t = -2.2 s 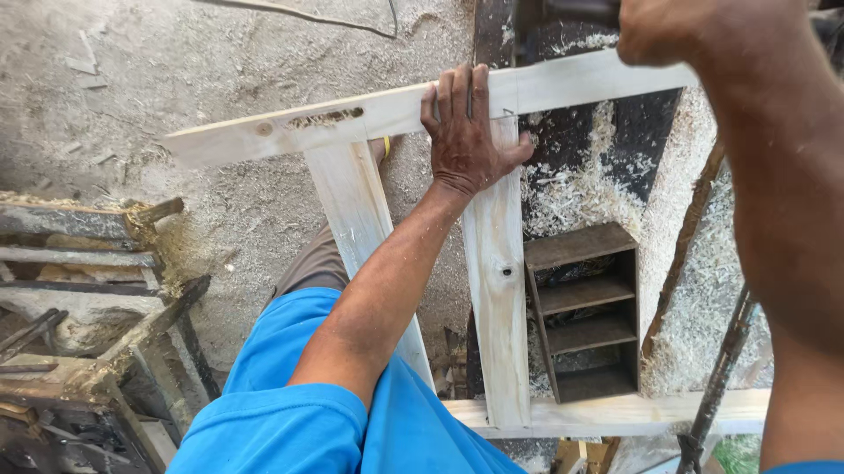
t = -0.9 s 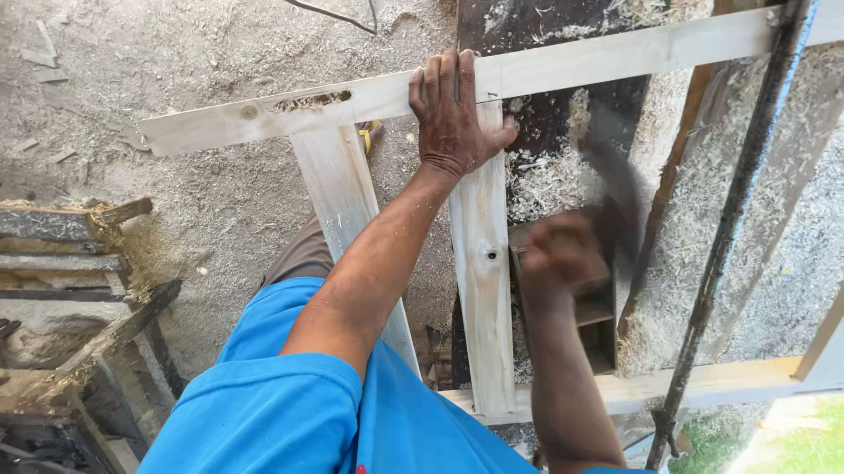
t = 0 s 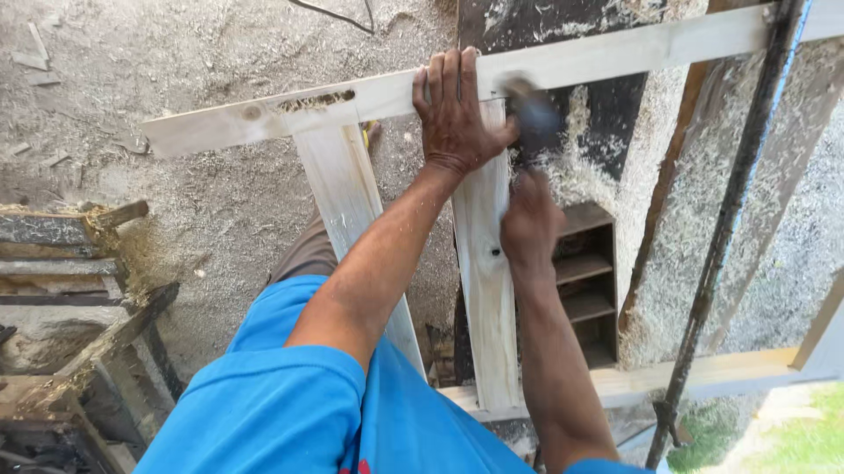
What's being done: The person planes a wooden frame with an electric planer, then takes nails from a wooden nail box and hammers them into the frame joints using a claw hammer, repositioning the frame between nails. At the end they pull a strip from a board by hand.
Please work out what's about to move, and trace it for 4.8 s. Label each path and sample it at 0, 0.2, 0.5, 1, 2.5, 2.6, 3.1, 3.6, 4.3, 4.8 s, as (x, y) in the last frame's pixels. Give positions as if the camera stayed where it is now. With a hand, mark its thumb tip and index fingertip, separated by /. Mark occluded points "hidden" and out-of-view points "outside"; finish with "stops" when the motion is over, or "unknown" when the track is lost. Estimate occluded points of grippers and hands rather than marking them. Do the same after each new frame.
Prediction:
claw hammer: (531, 129) (614, 134) (518, 118) (551, 116) (550, 393) (552, 386) (545, 274) (483, 199) (599, 249) (638, 326)
left hand: (514, 115)/(467, 48) (510, 118)/(465, 50) (519, 113)/(462, 48) (512, 116)/(466, 50) (544, 268)/(545, 269) (554, 267)/(557, 270) (491, 206)/(497, 178) (447, 79)/(453, 71) (456, 94)/(463, 90) (459, 92)/(465, 92)
right hand: (520, 179)/(516, 178) (557, 223)/(551, 226) (515, 169)/(516, 187) (541, 184)/(533, 190) (525, 407)/(496, 399) (528, 402)/(497, 396) (521, 306)/(502, 309) (471, 235)/(461, 251) (542, 292)/(517, 273) (544, 333)/(529, 294)

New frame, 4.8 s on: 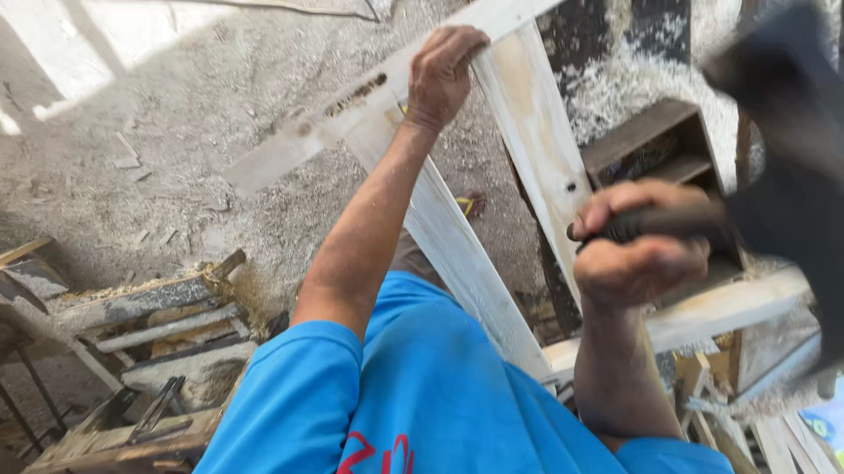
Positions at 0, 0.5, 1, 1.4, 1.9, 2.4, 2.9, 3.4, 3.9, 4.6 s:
claw hammer: (758, 204) (746, 177) (740, 281) (708, 103) (682, 161) (508, 59) (563, 169) (453, 178) (378, 188) (389, 168)
left hand: (479, 40)/(485, 37) (495, 69)/(452, 2) (513, 99)/(450, 13) (513, 95)/(448, 8) (515, 95)/(450, 9) (517, 89)/(457, 8) (484, 177)/(469, 138) (360, 126)/(361, 124) (272, 120)/(314, 127) (297, 111)/(311, 109)
right hand: (644, 243)/(615, 213) (645, 239)/(617, 205) (640, 271)/(598, 221) (636, 180)/(590, 178) (576, 195)/(566, 172) (514, 106)/(527, 126) (560, 203)/(558, 225) (461, 211)/(473, 221) (387, 222)/(409, 230) (393, 208)/(412, 212)

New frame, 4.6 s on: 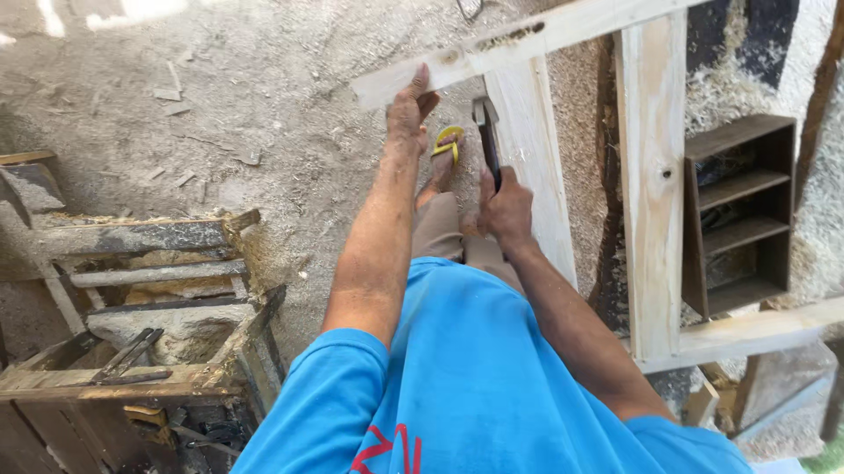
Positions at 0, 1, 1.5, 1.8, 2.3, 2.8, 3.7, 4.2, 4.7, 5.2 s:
claw hammer: (487, 134) (590, 178) (626, 267) (637, 290) (649, 301) (649, 294) (657, 299) (739, 251) (655, 164) (592, 98)
pale wooden frame: (654, 184) (652, 218) stops
left hand: (424, 56)/(426, 63) (557, 117)/(549, 121) (703, 191)/(709, 180) (701, 215)/(701, 206) (726, 204)/(728, 196) unknown
right hand: (482, 172)/(493, 183) (575, 210)/(569, 219) (608, 286)/(588, 295) (626, 300)/(594, 304) (639, 308)/(605, 320) (635, 308)/(602, 319) (634, 314)/(616, 331) (682, 255)/(672, 258) (608, 199)/(608, 208) (571, 149)/(577, 161)

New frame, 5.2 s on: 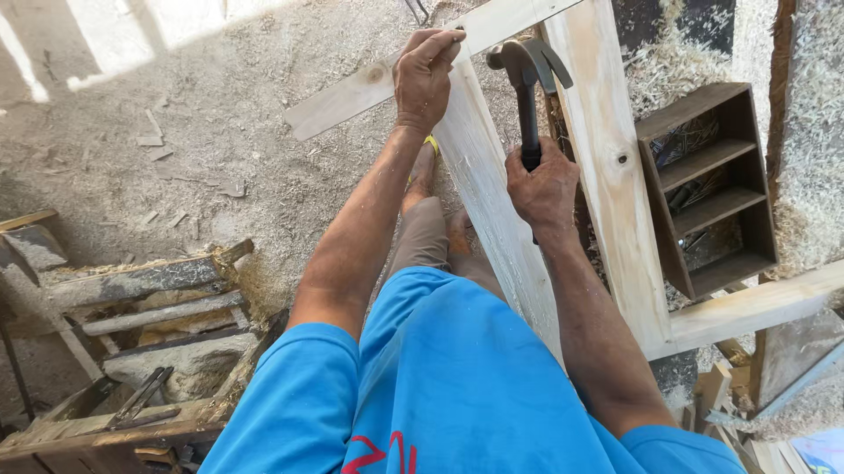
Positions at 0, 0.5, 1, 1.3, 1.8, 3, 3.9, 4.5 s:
claw hammer: (526, 92) (539, 83) (506, 83) (613, 85) (573, 74) (749, 240) (561, 60) (602, 102)
left hand: (456, 44)/(461, 34) (464, 49)/(467, 41) (462, 52)/(468, 45) (466, 50)/(472, 43) (468, 59)/(464, 40) (488, 97)/(433, 45) stops
right hand: (514, 147)/(524, 158) (524, 138)/(534, 153) (507, 132)/(518, 141) (554, 148)/(559, 163) (547, 141)/(555, 155) (606, 164)/(614, 166) (536, 112)/(540, 120) (536, 115)/(540, 122)

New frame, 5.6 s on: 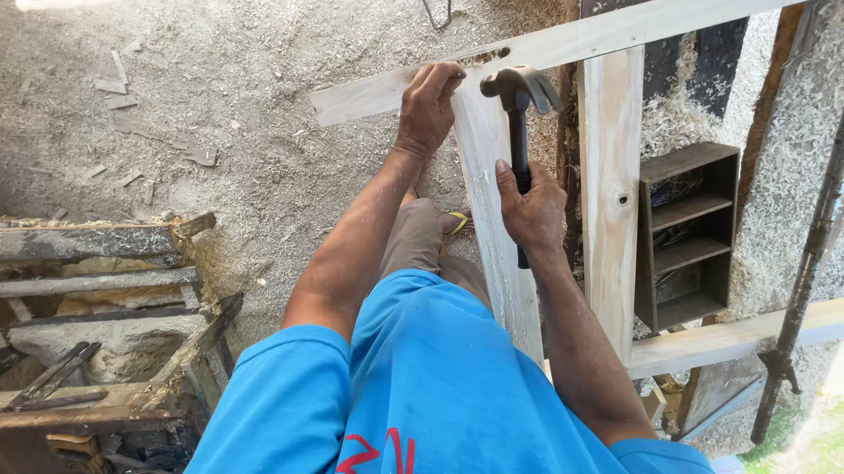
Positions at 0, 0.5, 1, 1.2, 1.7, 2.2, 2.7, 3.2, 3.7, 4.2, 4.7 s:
claw hammer: (517, 118) (560, 90) (499, 111) (685, 218) (662, 158) (650, 233) (632, 247) (492, 125) (482, 123) (495, 133) (491, 156)
pale wooden frame: (611, 204) (611, 204) (611, 204) (611, 204) (611, 204) (601, 184) (605, 175) (611, 198) (610, 217) (613, 218) (410, 214)
left hand: (454, 75)/(458, 72) (459, 79)/(461, 79) (460, 83)/(463, 81) (460, 84)/(464, 83) (456, 92)/(451, 61) (457, 100)/(433, 65) (460, 104)/(433, 64) (443, 94)/(437, 70) (450, 106)/(439, 64) (408, 118)/(409, 56) (311, 23)/outside
right hand: (499, 162)/(511, 181) (564, 167)/(545, 187) (517, 159)/(521, 172) (593, 237)/(571, 216) (586, 218)/(564, 204) (557, 221)/(541, 215) (545, 208)/(539, 201) (497, 168)/(502, 170) (486, 150)/(495, 168) (483, 148)/(510, 159) (361, 38)/(378, 49)

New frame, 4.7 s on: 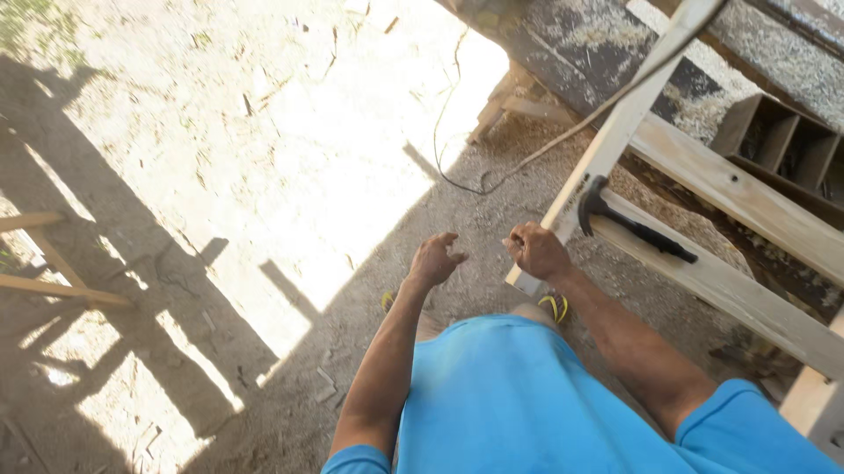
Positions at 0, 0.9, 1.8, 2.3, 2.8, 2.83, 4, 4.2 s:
left hand: (466, 253)/(454, 232) (432, 76)/(436, 62) (367, 46)/(392, 53) (379, 25)/(399, 32) outside outside (461, 3)/outside (477, 10)/outside
right hand: (506, 236)/(516, 234) (459, 87)/(468, 94) (351, 44)/(352, 61) (360, 48)/(358, 62) outside/(429, 2) outside (432, 36)/(465, 53) (447, 47)/(476, 51)

